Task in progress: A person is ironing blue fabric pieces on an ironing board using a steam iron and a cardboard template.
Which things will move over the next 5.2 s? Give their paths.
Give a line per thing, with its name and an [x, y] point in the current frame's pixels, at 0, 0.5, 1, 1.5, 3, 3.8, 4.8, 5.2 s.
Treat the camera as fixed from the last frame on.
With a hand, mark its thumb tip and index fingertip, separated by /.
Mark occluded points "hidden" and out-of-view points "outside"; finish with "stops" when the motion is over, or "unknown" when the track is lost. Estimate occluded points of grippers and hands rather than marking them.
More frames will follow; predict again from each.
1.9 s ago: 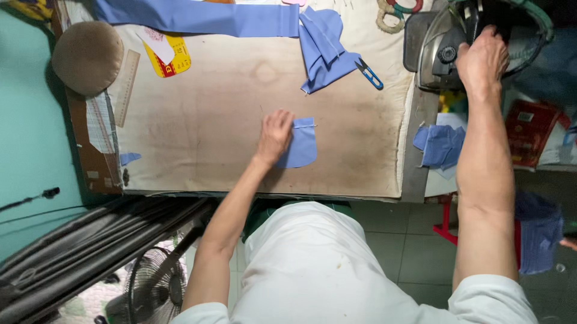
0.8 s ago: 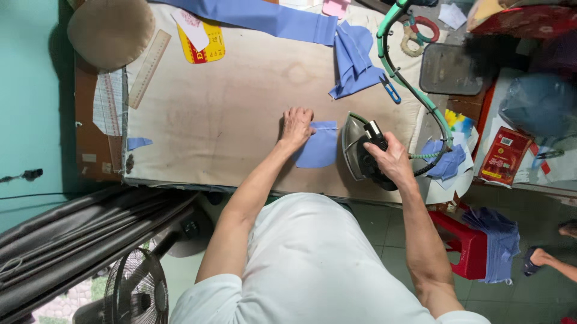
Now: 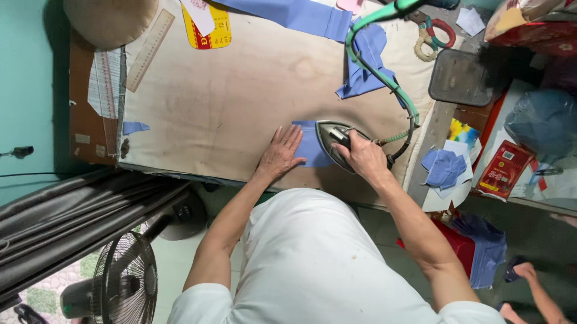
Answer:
steam iron with green hose: [345, 147] [328, 137] [314, 135] [300, 139] [383, 145] [336, 160] [297, 148] [300, 134]
blue fabric pocket piece: [309, 144] [307, 150] [306, 160] [306, 160] [317, 120] [305, 127] stops
left hand: [313, 162]/[308, 132] [307, 162]/[302, 130] [300, 178]/[301, 167] [259, 145]/[254, 132] [320, 141]/[317, 145] [307, 182]/[305, 152] [272, 159]/[258, 140] [269, 161]/[257, 140]
right hand: [337, 150]/[353, 146] [324, 148]/[336, 139] [307, 148]/[319, 138] [295, 156]/[305, 143] [376, 147]/[392, 143] [330, 170]/[342, 161] [295, 154]/[307, 148] [300, 126]/[314, 127]

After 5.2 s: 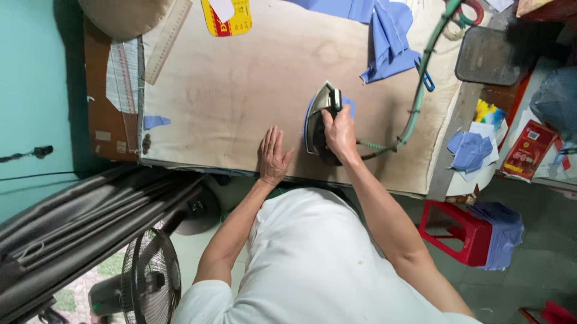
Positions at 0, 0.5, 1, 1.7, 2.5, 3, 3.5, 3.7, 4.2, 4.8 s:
steam iron with green hose: [326, 121] [359, 125] [321, 144] [327, 135] [412, 135] [423, 133] [419, 136] [422, 139] [421, 136] [357, 159]
blue fabric pocket piece: [346, 110] [346, 110] [346, 110] [346, 110] [331, 119] [249, 90] stops
blue fabric pocket piece: [395, 23] [395, 23] [395, 23] [395, 23] [395, 23] [395, 23] [426, 25] [446, 54] [377, 123] [403, 125]
left hand: [297, 151]/[284, 130] [296, 151]/[283, 131] [287, 144]/[279, 126] [290, 144]/[278, 126] [319, 102]/[313, 100] [373, 22]/[368, 26] [423, 32]/[439, 29] [449, 36]/[448, 35] [339, 123]/[328, 122] [334, 145]/[344, 133]
right hand: [326, 113]/[339, 113] [362, 114]/[377, 115] [311, 160]/[325, 151] [318, 143]/[332, 138] [415, 123]/[423, 131] [425, 126]/[430, 135] [422, 128]/[425, 138] [424, 129]/[427, 138] [426, 126]/[432, 133] [351, 167]/[364, 158]

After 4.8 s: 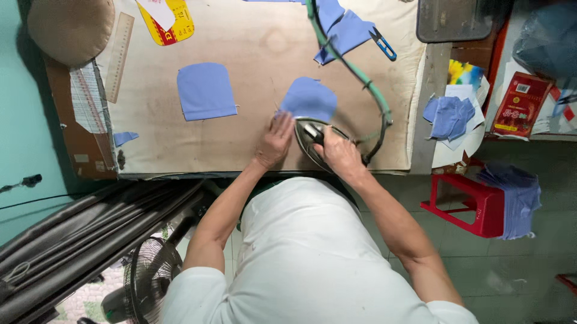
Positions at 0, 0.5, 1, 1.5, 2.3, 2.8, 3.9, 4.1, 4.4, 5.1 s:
steam iron with green hose: [321, 143] [297, 130] [280, 121] [327, 146] [301, 105] [354, 105] [381, 105] [374, 104] [371, 104] [301, 106]
blue fabric pocket piece: [308, 102] [250, 100] [250, 100] [250, 100] [250, 100] [293, 106] [299, 120] [301, 119] [281, 121] [281, 121]
left hand: [293, 133]/[300, 118] [281, 130]/[272, 105] [250, 115]/[244, 98] [285, 108]/[260, 86] [274, 117]/[272, 103] [297, 124]/[299, 119] [286, 94]/[290, 83] [310, 121]/[310, 102] [277, 108]/[270, 91] [254, 107]/[250, 92]
right hand: [315, 151]/[328, 141] [290, 137]/[305, 131] [275, 130]/[288, 120] [324, 159]/[336, 151] [295, 113]/[311, 104] [349, 100]/[366, 100] [334, 103]/[339, 92] [374, 104]/[393, 88] [367, 101]/[379, 94] [303, 113]/[309, 100]

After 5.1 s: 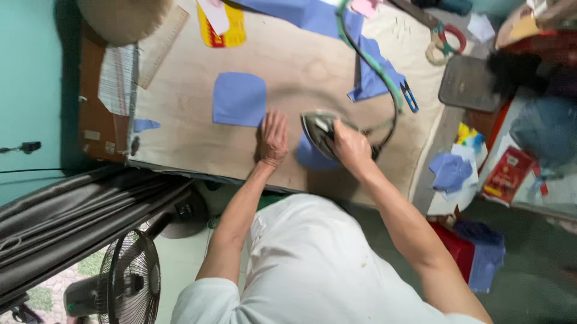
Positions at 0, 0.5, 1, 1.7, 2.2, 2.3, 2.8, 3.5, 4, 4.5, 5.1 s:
steam iron with green hose: [327, 134] [338, 145] [310, 140] [357, 150] [329, 132] [326, 139] [332, 143] [313, 141] [317, 163] [315, 142] [355, 153]
left hand: [290, 127]/[289, 113] [289, 127]/[287, 113] [290, 127]/[290, 112] [322, 120]/[309, 102] [301, 123]/[303, 111] [294, 129]/[298, 118] [281, 132]/[284, 121] [275, 131]/[277, 116] [276, 132]/[277, 117] [292, 119]/[292, 104] [317, 121]/[309, 101]
right hand: [329, 142]/[338, 131] [338, 153]/[348, 145] [310, 142]/[325, 133] [358, 150]/[370, 148] [328, 139]/[339, 130] [325, 151]/[335, 141] [332, 152]/[342, 144] [310, 150]/[321, 143] [315, 178]/[322, 169] [316, 150]/[326, 142] [359, 158]/[373, 155]

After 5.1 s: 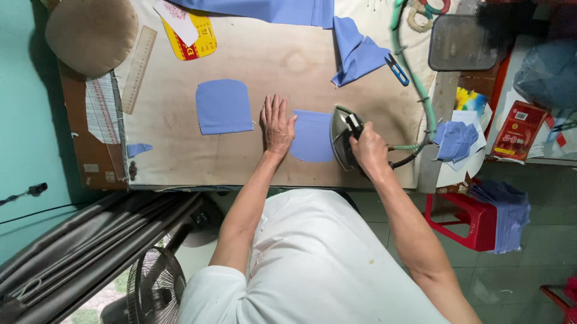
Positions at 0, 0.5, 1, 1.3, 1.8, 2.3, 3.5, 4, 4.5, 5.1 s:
steam iron with green hose: [348, 138] [385, 132] [387, 130] [385, 128] [387, 130] [386, 129] [387, 131] [389, 132] [354, 137] [339, 138]
blue fabric pocket piece: [312, 137] [323, 141] [262, 93] [229, 104] [222, 107] stops
blue fabric pocket piece: [346, 40] [346, 40] [346, 40] [346, 40] [357, 35] [334, 132] [371, 74] [340, 116] [342, 117] [329, 114]
left hand: [300, 114]/[287, 96] [324, 124]/[324, 113] [246, 102]/[249, 102] [250, 137]/[251, 126] [367, 38]/[367, 37] [315, 130]/[318, 125] [345, 94]/[348, 90] [338, 155]/[348, 134] [333, 160]/[336, 137] [317, 165]/[318, 132]
right hand: [352, 143]/[365, 137] [392, 125]/[400, 125] [394, 125]/[401, 126] [389, 127]/[395, 129] [389, 127]/[395, 131] [387, 125]/[395, 127] [389, 126]/[396, 127] [388, 129]/[396, 127] [355, 142]/[368, 131] [339, 149]/[349, 137]

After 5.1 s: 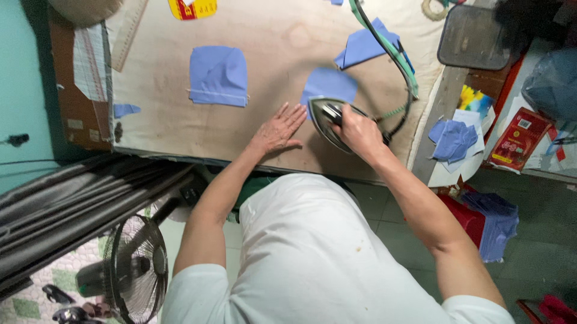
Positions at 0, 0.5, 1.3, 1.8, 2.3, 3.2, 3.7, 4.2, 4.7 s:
steam iron with green hose: [335, 122] [321, 119] [340, 131] [329, 113] [354, 92] [392, 109] [355, 130] [331, 117] [347, 126]
blue fabric pocket piece: [329, 88] [329, 88] [329, 88] [329, 88] [329, 88] [338, 122] [325, 125] [313, 123] [313, 123]
left hand: [310, 149]/[314, 113] [300, 133]/[296, 103] [301, 103]/[283, 83] [298, 104]/[284, 84] [290, 94]/[288, 81] [325, 144]/[325, 141] [332, 99]/[321, 87] [317, 83]/[313, 78] [288, 80]/[289, 67]
right hand: [334, 134]/[346, 122] [311, 124]/[330, 117] [337, 142]/[350, 131] [329, 125]/[340, 112] [353, 96]/[368, 90] [393, 103]/[406, 105] [359, 129]/[372, 128] [328, 125]/[344, 116] [344, 136]/[358, 126]

